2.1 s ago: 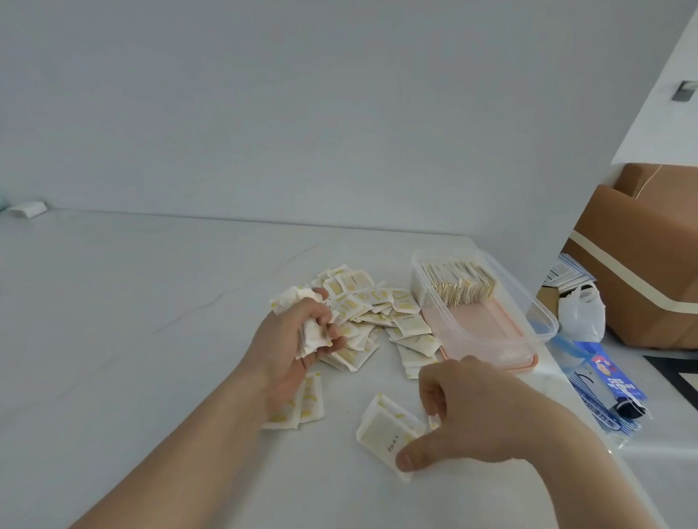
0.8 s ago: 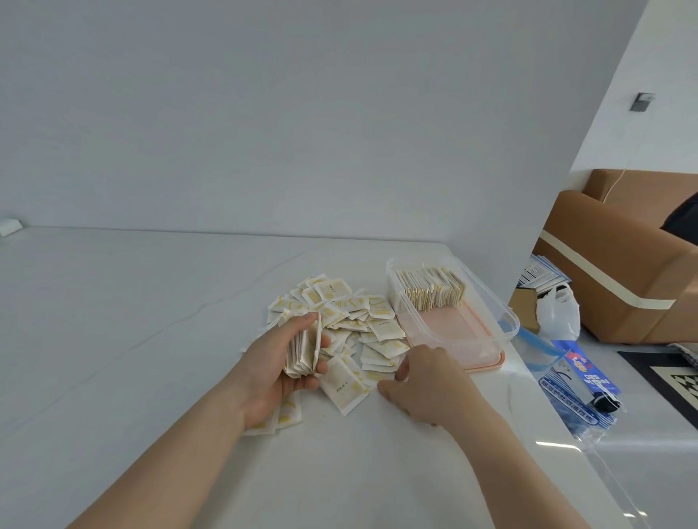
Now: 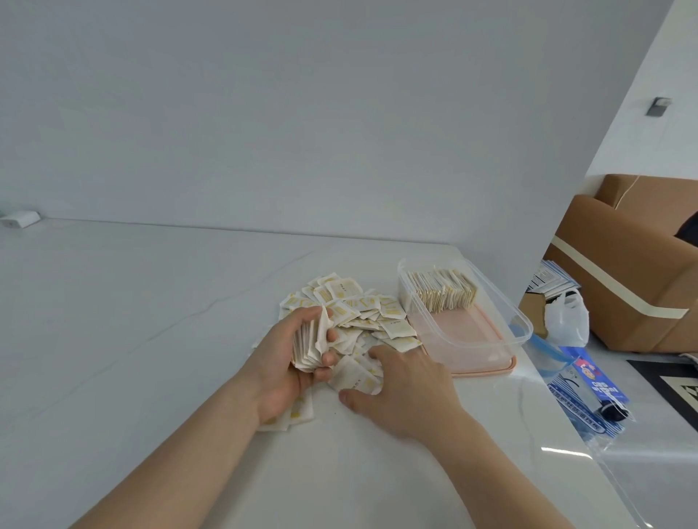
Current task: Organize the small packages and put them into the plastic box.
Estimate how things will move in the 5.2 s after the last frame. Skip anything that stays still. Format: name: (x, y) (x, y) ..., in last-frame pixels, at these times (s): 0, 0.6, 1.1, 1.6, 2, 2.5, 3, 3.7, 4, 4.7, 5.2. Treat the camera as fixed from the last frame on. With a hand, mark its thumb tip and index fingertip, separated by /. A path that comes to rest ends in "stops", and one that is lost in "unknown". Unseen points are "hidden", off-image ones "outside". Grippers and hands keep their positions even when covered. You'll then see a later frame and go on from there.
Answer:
stack of white and yellow sachets: (311, 341) (317, 344) (329, 352) (343, 359) (349, 363) (351, 363) (316, 341) (319, 344) (329, 356) (332, 343) (323, 330)
left hand: (329, 313)/(332, 317) (338, 333)/(341, 330) (341, 321)/(363, 336) (365, 343)/(376, 344) (377, 357)/(387, 352) (376, 356)/(389, 344) (333, 314)/(336, 309) (338, 320)/(341, 318) (349, 330)/(356, 334) (329, 302)/(357, 313) (345, 311)/(355, 318)
right hand: (341, 388)/(369, 354) (367, 347)/(384, 351) (341, 377)/(348, 348) (333, 407)/(348, 327) (326, 408)/(343, 325) (332, 397)/(347, 331) (381, 384)/(407, 337) (404, 381)/(409, 376) (415, 375)/(412, 368) (370, 320)/(381, 353) (336, 350)/(353, 326)

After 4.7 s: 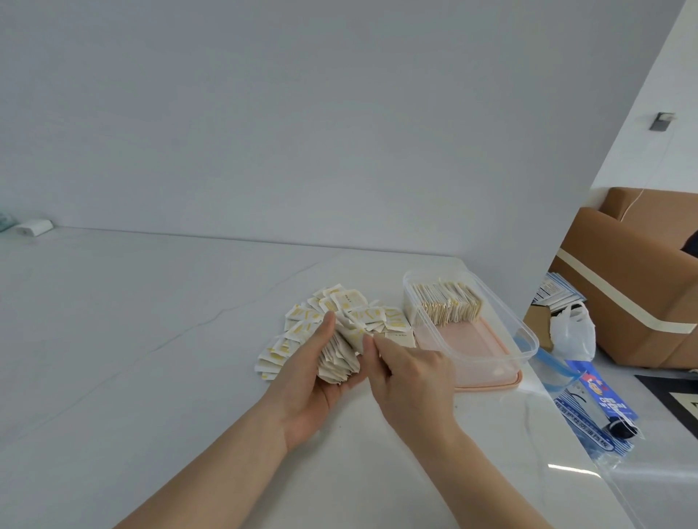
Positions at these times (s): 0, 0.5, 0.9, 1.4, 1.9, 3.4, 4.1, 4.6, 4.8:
stack of white and yellow sachets: (338, 356) (330, 343) (348, 354) (351, 364) (348, 366) (453, 315) (445, 317) (441, 317) (439, 316)
left hand: (336, 315)/(364, 325) (352, 324)/(362, 330) (369, 354)/(385, 345) (376, 365)/(384, 346) (374, 368)/(382, 353) (472, 360)/(476, 325) (467, 370)/(452, 349) (469, 368)/(448, 356) (466, 367)/(449, 357)
right hand: (376, 333)/(387, 366) (343, 363)/(360, 339) (338, 397)/(358, 330) (335, 408)/(358, 332) (330, 406)/(349, 333) (461, 324)/(485, 321) (442, 349)/(473, 337) (445, 351)/(465, 346) (440, 346)/(471, 340)

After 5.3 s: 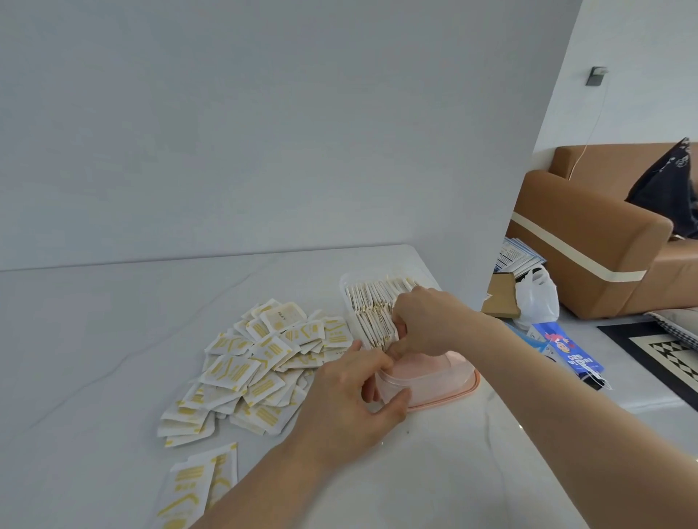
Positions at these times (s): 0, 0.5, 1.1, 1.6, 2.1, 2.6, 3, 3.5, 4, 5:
small stack of white and yellow sachets: hidden hidden hidden hidden (210, 387) (209, 385) (265, 363) (241, 397) (226, 393) (201, 403)
left hand: (403, 388)/(393, 376) (403, 390)/(391, 380) (405, 391)/(391, 381) (406, 392)/(393, 361) (127, 349)/(170, 360) (124, 353)/(167, 393) (173, 359)/(219, 383) (231, 351)/(292, 355) (229, 347)/(284, 344) (234, 376)/(257, 359)
right hand: (383, 358)/(409, 337) (377, 354)/(409, 331) (359, 317)/(405, 335) (389, 278)/(419, 314) (281, 380)/(291, 382) (209, 396)/(228, 373) (275, 356)/(276, 378) (273, 391)/(252, 362) (239, 407)/(243, 359) (281, 390)/(281, 337)

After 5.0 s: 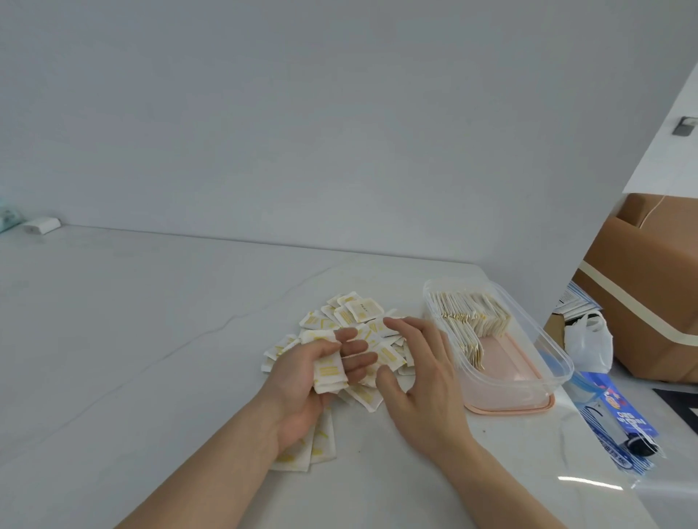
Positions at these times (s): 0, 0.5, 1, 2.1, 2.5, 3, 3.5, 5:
small stack of white and yellow sachets: (325, 361) (312, 355) (323, 369) (339, 380) (344, 380) (330, 371) (319, 361) (356, 391)
few white and yellow sachets: hidden (371, 367) (374, 351) (378, 357) (370, 355) (344, 358) hidden hidden
few white and yellow sachets: hidden hidden hidden hidden hidden hidden (371, 345) (402, 351)
left hand: (342, 347)/(360, 337) (314, 318)/(335, 321) (329, 329)/(345, 341) (357, 342)/(368, 352) (340, 336)/(381, 354) (340, 339)/(352, 336) (325, 329)/(339, 325) (355, 350)/(374, 355)
right hand: (385, 365)/(386, 321) (354, 393)/(367, 348) (393, 352)/(406, 378) (376, 349)/(390, 382) (371, 355)/(368, 342) (361, 364)/(354, 354) (377, 360)/(370, 330) (411, 342)/(399, 345)

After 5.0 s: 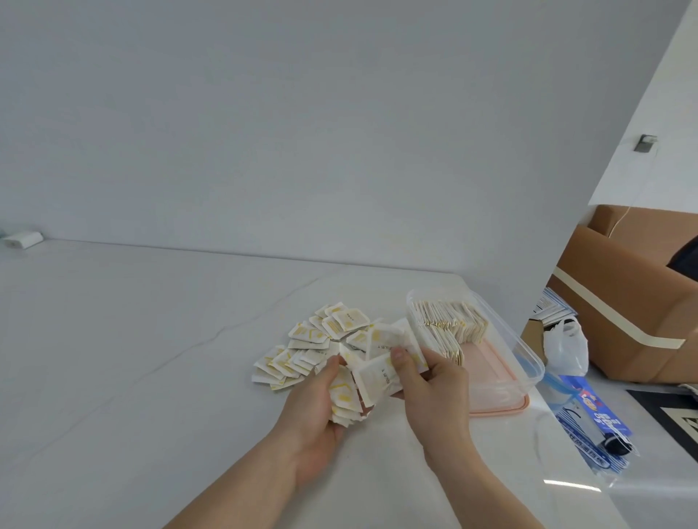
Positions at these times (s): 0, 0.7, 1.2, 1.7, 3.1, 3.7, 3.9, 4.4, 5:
small stack of white and yellow sachets: (345, 397) (343, 413) (340, 411) (346, 418) (341, 409) (345, 406) (346, 408) (298, 371) (301, 373)
few white and yellow sachets: (387, 358) (375, 372) (365, 380) (354, 394) hidden hidden hidden hidden hidden
left hand: (343, 358)/(361, 362) (358, 347)/(396, 368) (356, 354)/(371, 364) (362, 359)/(383, 374) (341, 331)/(383, 372) (354, 335)/(394, 380) (372, 352)/(391, 366) (315, 335)/(318, 328) (318, 342)/(319, 345)
right hand: (395, 349)/(384, 352) (378, 357)/(372, 364) (379, 355)/(368, 373) (376, 356)/(373, 385) (331, 440)/(358, 328) (325, 451)/(342, 345) (331, 441)/(342, 351) (348, 414)/(366, 339) (364, 386)/(390, 396)

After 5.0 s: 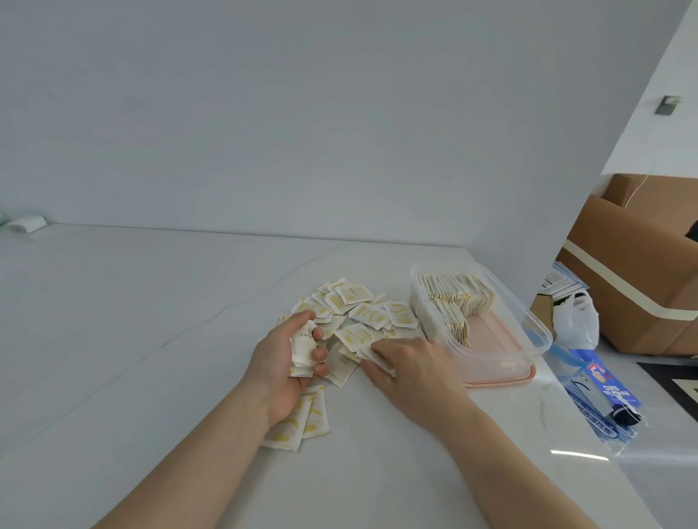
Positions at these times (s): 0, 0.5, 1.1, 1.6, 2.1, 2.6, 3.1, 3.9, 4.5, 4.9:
small stack of white and yellow sachets: (302, 347) (327, 368) (333, 363) (324, 351) (338, 368) (348, 360) (347, 360) (347, 368) (348, 370) (287, 323)
few white and yellow sachets: (371, 351) (377, 320) (339, 334) (366, 323) (350, 336) hidden hidden hidden hidden hidden
left hand: (319, 316)/(320, 319) (348, 328)/(359, 342) (326, 303)/(371, 326) (329, 308)/(352, 324) (341, 308)/(383, 341) (361, 319)/(380, 335) (361, 324)/(380, 335) (367, 332)/(383, 345) (385, 352)/(367, 321) (294, 280)/(304, 285)
right hand: (366, 359)/(393, 369) (402, 317)/(403, 349) (354, 340)/(349, 331) (379, 323)/(369, 333) (345, 348)/(351, 321) (324, 391)/(349, 313) (326, 383)/(348, 326) (322, 415)/(338, 320) (323, 403)/(338, 347) (348, 350)/(360, 319)

